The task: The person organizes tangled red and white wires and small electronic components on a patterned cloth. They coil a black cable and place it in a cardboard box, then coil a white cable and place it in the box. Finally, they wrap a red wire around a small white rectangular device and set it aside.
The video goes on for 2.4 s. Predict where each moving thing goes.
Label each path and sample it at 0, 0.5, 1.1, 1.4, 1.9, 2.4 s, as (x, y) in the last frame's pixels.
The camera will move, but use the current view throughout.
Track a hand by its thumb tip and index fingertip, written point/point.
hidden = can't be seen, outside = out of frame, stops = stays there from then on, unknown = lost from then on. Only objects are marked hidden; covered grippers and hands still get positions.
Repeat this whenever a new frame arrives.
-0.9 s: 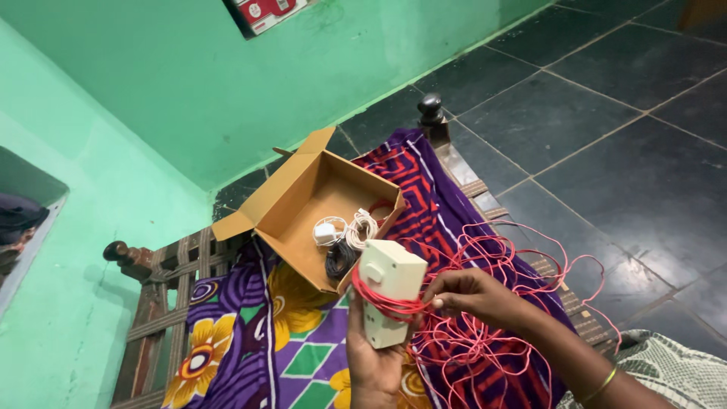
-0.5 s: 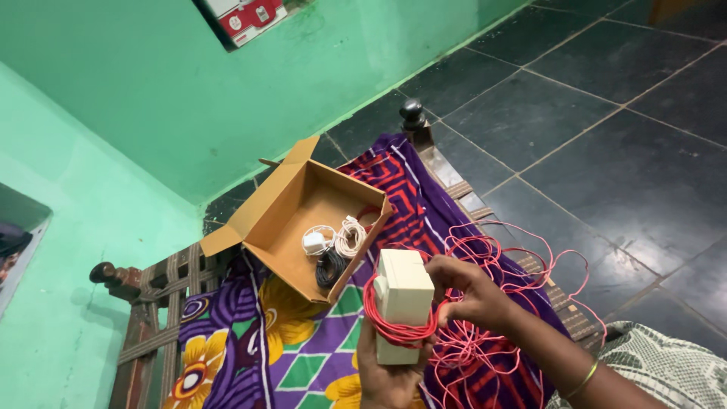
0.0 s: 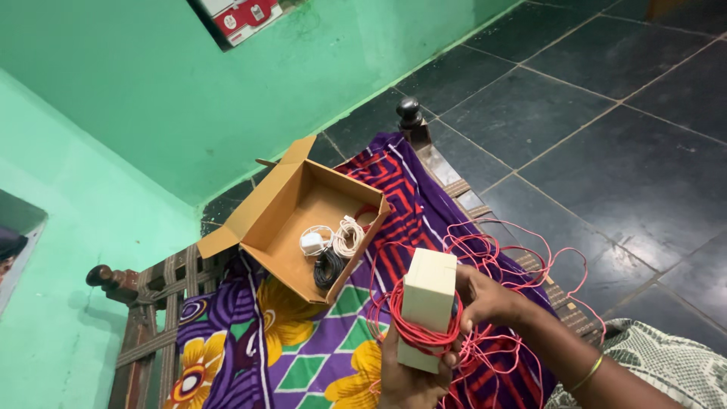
white rectangular device: (427, 309) (428, 255) (381, 298) (339, 309) (385, 308) (396, 326)
long red wire: (471, 329) (464, 318) (458, 317) (451, 318) (457, 328) (466, 329)
left hand: (398, 312)/(445, 310) (410, 302)/(390, 284) (405, 312)/(366, 299) (333, 337)/(316, 305) (352, 329)/(357, 303) (367, 340)/(373, 316)
right hand: (466, 327)/(417, 275) (465, 254)/(444, 273) (414, 308)/(395, 288) (409, 332)/(397, 317) (423, 300)/(414, 294) (431, 308)/(415, 296)

